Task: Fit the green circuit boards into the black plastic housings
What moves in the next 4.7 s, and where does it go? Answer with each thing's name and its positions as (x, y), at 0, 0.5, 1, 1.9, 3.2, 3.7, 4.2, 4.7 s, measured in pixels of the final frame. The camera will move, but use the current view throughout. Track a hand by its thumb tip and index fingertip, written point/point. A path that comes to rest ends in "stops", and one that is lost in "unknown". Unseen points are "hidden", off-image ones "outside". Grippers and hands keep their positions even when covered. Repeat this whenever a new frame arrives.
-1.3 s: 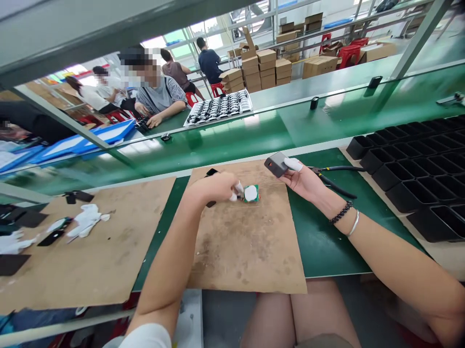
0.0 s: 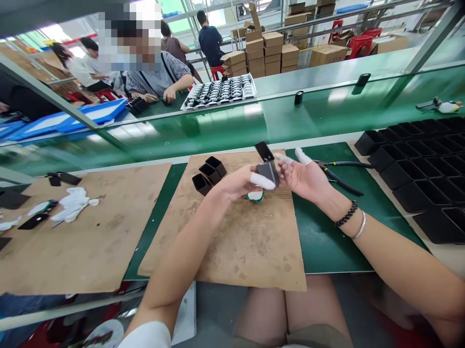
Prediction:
black housing with fitted board: (267, 174) (247, 135) (130, 169) stops
black plastic housing: (216, 166) (216, 166) (217, 172) (243, 179) (240, 186) (237, 189) stops
green circuit board with white pad and black cover: (255, 195) (255, 195) (253, 192) (278, 181) (253, 185) stops
left hand: (273, 185)/(274, 177) (260, 148)/(252, 136) (230, 164)/(229, 152) (255, 188)/(243, 156) (262, 195)/(258, 170) (262, 194)/(260, 171) stops
right hand: (291, 140)/(284, 161) (292, 152)/(285, 153) (252, 203)/(249, 178) (279, 189)/(276, 180) (261, 199)/(269, 181) (262, 201)/(273, 183) (262, 204)/(269, 179) (263, 203)/(268, 180)

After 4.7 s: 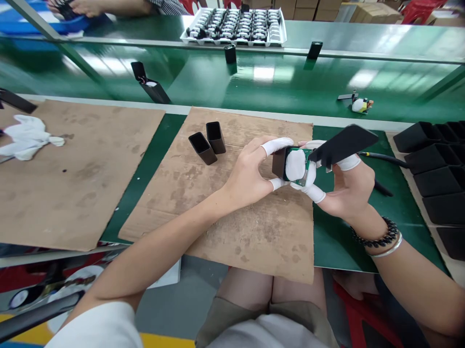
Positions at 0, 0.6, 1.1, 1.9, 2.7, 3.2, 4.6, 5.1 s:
black plastic housing: (280, 163) (280, 164) (281, 164) (278, 166) (281, 170) (280, 170) (278, 170) (282, 187)
green circuit board with white pad and black cover: (296, 164) (296, 165) (295, 167) (291, 166) (291, 170) (290, 169) (295, 172) (288, 184)
left hand: (286, 175)/(297, 143) (288, 175)/(298, 142) (285, 174)/(296, 145) (284, 180)/(288, 148) (287, 188)/(288, 158) (286, 187)/(286, 158) (286, 183)/(294, 154) (277, 207)/(294, 176)
right hand: (287, 186)/(302, 157) (288, 185)/(301, 158) (295, 179)/(301, 157) (292, 176)/(293, 152) (294, 178)/(290, 160) (294, 177)/(290, 158) (297, 186)/(303, 168) (309, 172)/(298, 159)

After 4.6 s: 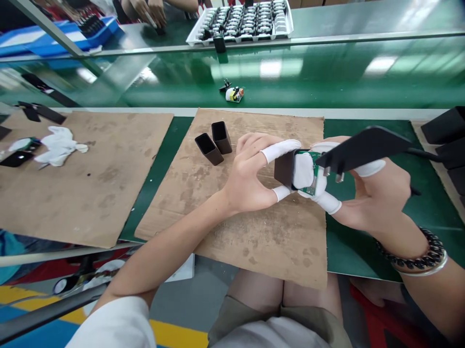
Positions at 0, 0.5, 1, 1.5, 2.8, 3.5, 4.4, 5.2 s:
black plastic housing: (286, 169) (291, 187) (292, 167) (289, 159) (286, 163) (287, 169) (287, 165) (285, 190)
green circuit board with white pad and black cover: (304, 171) (297, 184) (302, 161) (294, 153) hidden hidden hidden (282, 190)
green circuit board with white pad and black cover: (234, 94) (234, 94) (234, 94) (174, 77) (262, 138) stops
left hand: (295, 182)/(302, 151) (286, 209)/(304, 175) (303, 180)/(291, 159) (225, 108)/(218, 95) (264, 156)/(273, 125) (291, 173)/(286, 153) (298, 191)/(280, 142) (286, 205)/(300, 169)
right hand: (307, 186)/(312, 166) (320, 170)/(308, 157) (310, 154)/(307, 155) (294, 163)/(292, 155) (283, 171)/(280, 165) (287, 176)/(280, 169) (288, 166)/(295, 153) (301, 173)/(292, 177)

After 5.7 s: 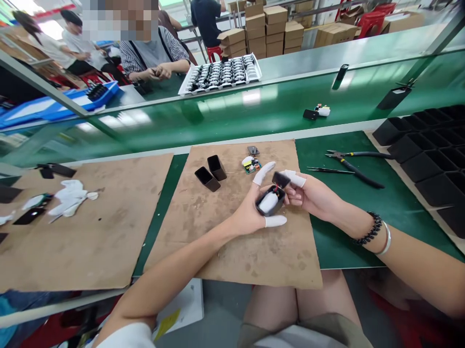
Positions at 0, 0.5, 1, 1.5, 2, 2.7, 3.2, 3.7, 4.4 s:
black plastic housing: (270, 201) (241, 178) (250, 184) (219, 119) (113, 156) stops
black plastic housing: (217, 167) (217, 167) (217, 167) (217, 163) (219, 163) (258, 193) (259, 183) (262, 190) (262, 194)
green circuit board with white pad and black cover: (322, 111) (322, 111) (322, 111) (322, 111) (241, 114) (276, 178) (280, 170) (283, 189) (284, 194)
left hand: (291, 222)/(285, 176) (235, 153)/(261, 165) (255, 171)/(234, 153) (222, 169)/(217, 148) (224, 169)/(219, 148) (264, 210)/(259, 171) (260, 197)/(262, 174) (269, 201)/(266, 172) (268, 201)/(268, 172)
right hand: (275, 174)/(290, 186) (279, 173)/(281, 185) (257, 193)/(253, 177) (247, 126)/(249, 118) (257, 125)/(254, 124) (284, 165)/(274, 155) (284, 179)/(281, 171) (269, 212)/(274, 182) (268, 214)/(271, 185)

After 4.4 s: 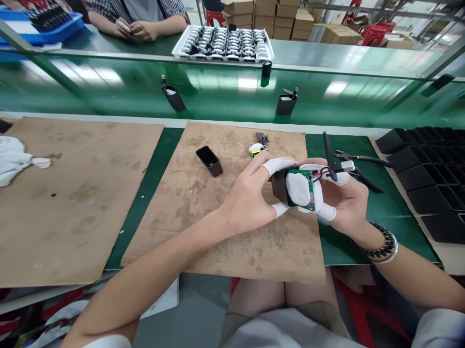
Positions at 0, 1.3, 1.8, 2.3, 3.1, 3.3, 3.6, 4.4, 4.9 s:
black plastic housing: (283, 187) (292, 203) (287, 187) (288, 186) (291, 164) (282, 171) (281, 171) (287, 177) (287, 182)
green circuit board with white pad and black cover: (299, 189) (304, 201) (304, 184) hidden hidden hidden hidden hidden hidden
left hand: (286, 194)/(297, 163) (286, 226)/(295, 194) (289, 199)/(286, 169) (284, 194)/(282, 170) (253, 161)/(262, 143) (253, 158)/(262, 147) (255, 156)/(266, 148) (290, 189)/(282, 155) (296, 185)/(284, 161)
right hand: (295, 210)/(300, 178) (308, 196)/(302, 166) (296, 184)/(292, 170) (296, 188)/(292, 184) (293, 177)/(290, 167) (285, 183)/(280, 175) (285, 181)/(280, 173) (289, 177)/(282, 178) (296, 164)/(292, 165)

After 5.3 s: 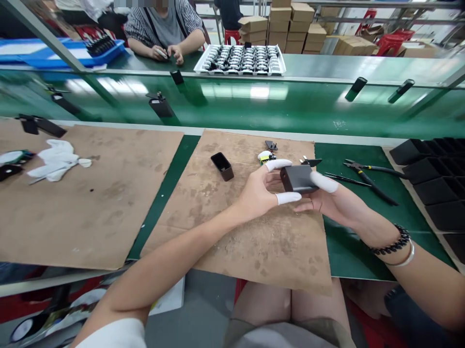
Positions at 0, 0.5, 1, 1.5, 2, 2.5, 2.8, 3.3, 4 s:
black plastic housing: (299, 179) (307, 106) (271, 115) stops
black plastic housing: (222, 166) (232, 166) (251, 170) (270, 173) (280, 178) (284, 178) (280, 178) (281, 179) (283, 181)
green circuit board with white pad and black cover: (267, 158) (267, 158) (262, 157) (307, 159) (312, 160) (302, 175) (298, 179) (298, 182) (301, 183)
left hand: (303, 196)/(296, 162) (235, 174)/(230, 161) (257, 182)/(247, 156) (275, 188)/(270, 170) (267, 195)/(272, 161) (284, 192)/(284, 165) (280, 189)/(287, 163) (281, 191)/(288, 164) (284, 194)/(290, 168)
right hand: (304, 168)/(287, 178) (299, 118)/(312, 101) (268, 159)/(271, 161) (314, 154)/(301, 162) (316, 153)/(307, 157) (295, 195)/(296, 164) (291, 199)/(291, 173) (293, 203)/(293, 171) (296, 203)/(302, 173)

